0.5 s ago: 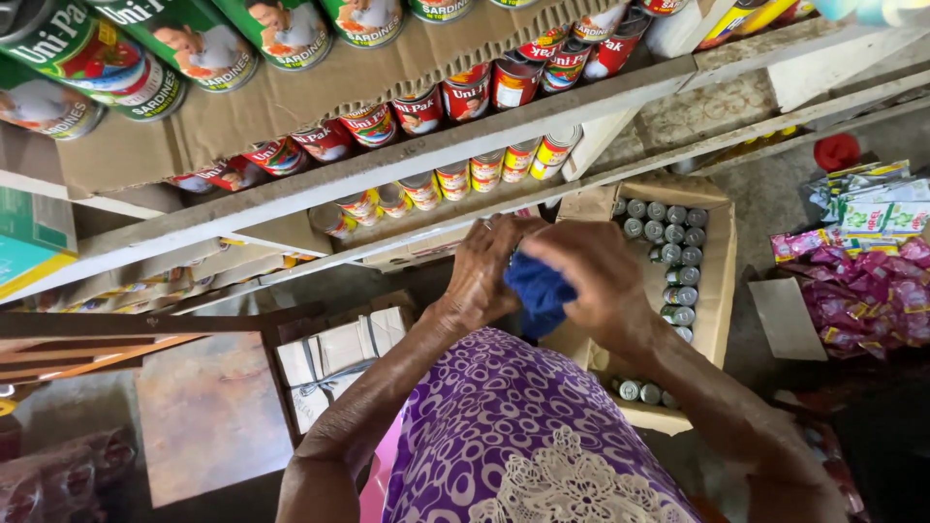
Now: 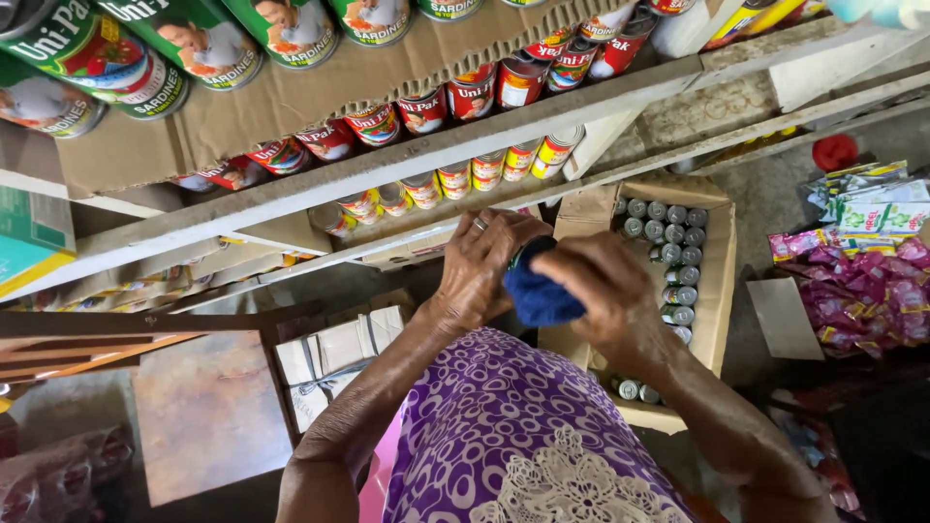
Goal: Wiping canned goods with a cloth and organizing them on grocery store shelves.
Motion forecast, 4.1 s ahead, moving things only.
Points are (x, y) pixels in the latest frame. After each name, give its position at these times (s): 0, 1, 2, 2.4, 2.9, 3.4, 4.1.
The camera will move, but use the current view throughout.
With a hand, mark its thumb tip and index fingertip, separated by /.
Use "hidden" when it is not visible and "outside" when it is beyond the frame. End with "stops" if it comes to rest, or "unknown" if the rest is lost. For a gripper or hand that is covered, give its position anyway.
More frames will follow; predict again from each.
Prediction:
green sardine can: (523, 259) (521, 255) (517, 250) (520, 246) (483, 205) (513, 232) (478, 196)
blue cloth: (543, 292) (548, 279) (545, 276) (543, 280) (506, 251) (553, 203) (517, 232)
left hand: (543, 290)/(547, 224) (539, 262)/(539, 216) (546, 261)/(535, 220) (542, 264)/(532, 214) (461, 182)/(486, 168) (499, 197)/(491, 180) (456, 166)/(459, 157)
right hand: (542, 296)/(534, 257) (546, 276)/(536, 249) (558, 260)/(537, 247) (539, 280)/(530, 242) (508, 281)/(494, 217) (534, 198)/(522, 156) (515, 253)/(502, 190)

